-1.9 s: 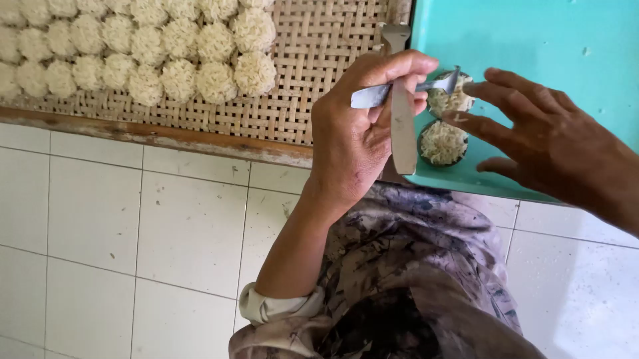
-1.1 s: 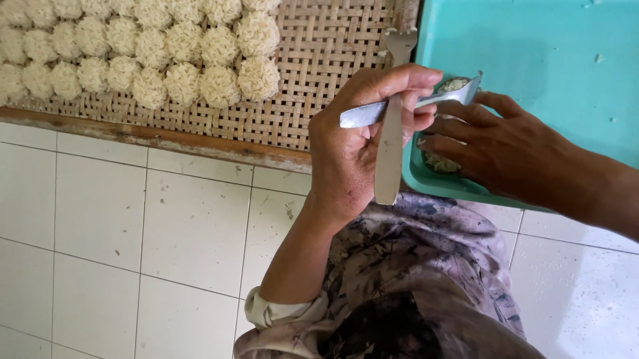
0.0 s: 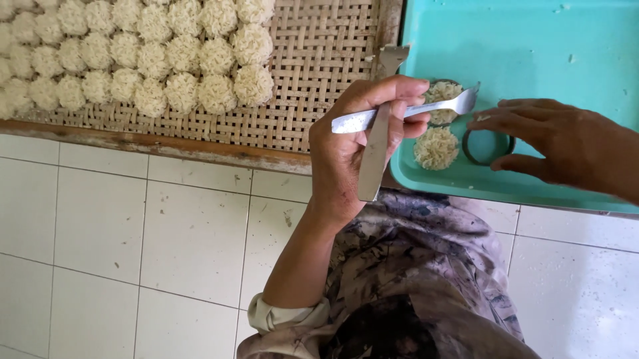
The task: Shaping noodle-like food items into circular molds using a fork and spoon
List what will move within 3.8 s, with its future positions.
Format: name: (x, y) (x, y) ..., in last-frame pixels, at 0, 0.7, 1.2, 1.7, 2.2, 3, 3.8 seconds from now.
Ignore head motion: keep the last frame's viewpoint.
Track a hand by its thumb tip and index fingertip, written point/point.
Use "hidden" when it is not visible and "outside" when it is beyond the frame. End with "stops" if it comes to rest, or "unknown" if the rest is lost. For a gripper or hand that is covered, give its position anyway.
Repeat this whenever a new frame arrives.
shiny silver fork: (409, 112) (409, 113) (402, 117) (399, 120) (399, 119) (400, 118) (405, 119)
dark ring mold: (442, 102) (442, 102) (442, 102) (442, 102) (433, 109) (440, 106) (499, 83)
right hand: (500, 170)/(478, 126) (494, 123)/(517, 133) (503, 91)/(488, 69) (483, 101)/(482, 83) (470, 123)/(434, 91) (467, 127)/(443, 80) (515, 112)/(503, 48)

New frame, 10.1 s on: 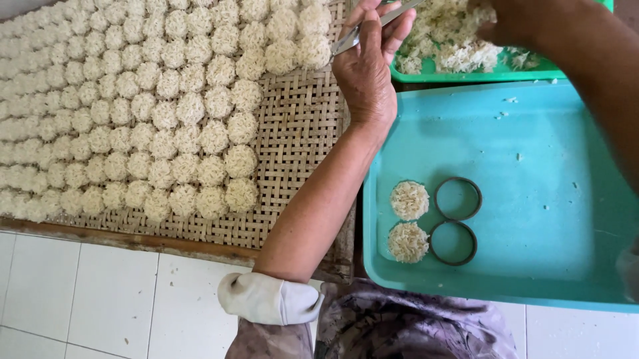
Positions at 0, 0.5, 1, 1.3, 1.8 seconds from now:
clump of sticky rice: hidden hidden hidden (457, 182) (442, 187)
left hand: (374, 19)/outside (377, 21)/outside (380, 40)/(382, 75) (370, 57)/(379, 83) (368, 65)/(378, 88)

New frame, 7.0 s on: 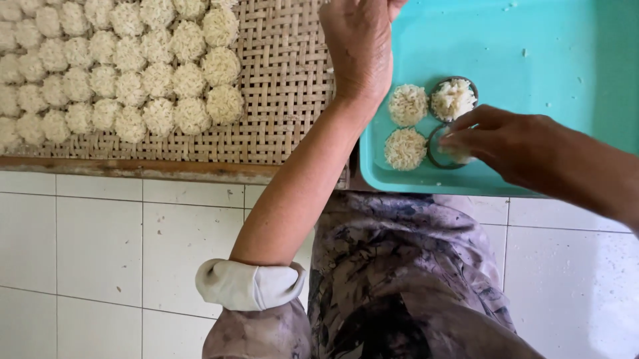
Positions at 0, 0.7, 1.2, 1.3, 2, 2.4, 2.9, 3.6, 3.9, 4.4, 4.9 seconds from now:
shiny silver fork: hidden hidden (437, 30) (431, 32) (423, 44) (418, 50) (408, 33) (417, 34) stops
dull metal fork: hidden hidden (376, 50) (390, 41) (496, 82) (593, 41) (594, 18) (545, 46) (545, 54) (574, 45) (573, 43)
clump of sticky rice: (457, 150) (442, 143) stops
right hand: (477, 154)/(441, 146) (475, 143)/(461, 83) (455, 142)/(453, 140) (474, 137)/(462, 129) (498, 106)/(510, 79) outside outside (548, 37)/(567, 26) (548, 43)/(572, 29) (589, 39)/(614, 24) (586, 35)/(613, 21)

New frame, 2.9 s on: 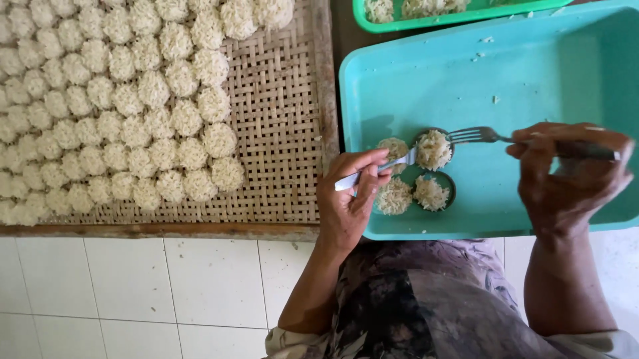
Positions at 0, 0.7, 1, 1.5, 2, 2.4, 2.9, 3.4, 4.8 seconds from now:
shiny silver fork: (379, 169) (387, 166) (393, 168) (393, 165) (391, 163) (383, 155) (388, 156) (379, 154) (387, 154)
dull metal fork: (529, 143) (493, 163) (494, 167) (516, 163) (515, 161) (515, 152) (501, 154) (518, 162) (511, 153)
left hand: (380, 169)/(383, 151) (389, 167)/(393, 151) (394, 169)/(398, 154) (392, 165)/(398, 154) (392, 162)/(396, 151) (377, 157)/(384, 143) (386, 156)/(392, 144) (374, 155)/(381, 142) (384, 155)/(391, 144)
right hand: (543, 127)/(570, 127) (496, 151)/(506, 155) (498, 153)/(512, 155) (529, 155)/(543, 156) (525, 154)/(543, 150) (530, 149)/(540, 143) (507, 148)/(516, 144) (528, 162)/(539, 151) (524, 148)/(535, 141)

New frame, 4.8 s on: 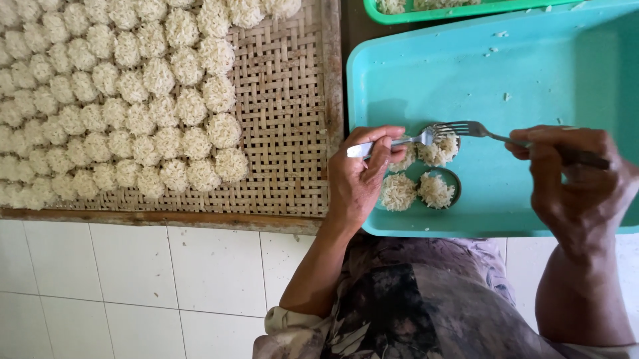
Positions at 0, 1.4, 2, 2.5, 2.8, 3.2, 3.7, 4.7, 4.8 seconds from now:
shiny silver fork: (393, 143) (392, 143) (382, 144) (367, 148) (369, 151) (375, 154) (380, 150) stops
dull metal fork: (521, 144) (519, 143) (514, 147) (525, 154) (510, 146) (506, 131) (500, 136) (536, 147) (525, 149)
left hand: (391, 143)/(398, 133) (387, 145)/(393, 132) (380, 142)/(386, 132) (365, 149)/(369, 136) (366, 152)/(370, 138) (373, 154)/(378, 142) (378, 149)/(383, 138) stops
right hand: (535, 139)/(546, 131) (536, 137)/(541, 131) (523, 143)/(530, 145) (538, 156)/(542, 137) (517, 137)/(521, 133) (519, 117)/(525, 117) (513, 128)/(520, 122) (563, 141)/(565, 131) (541, 147)/(546, 134)

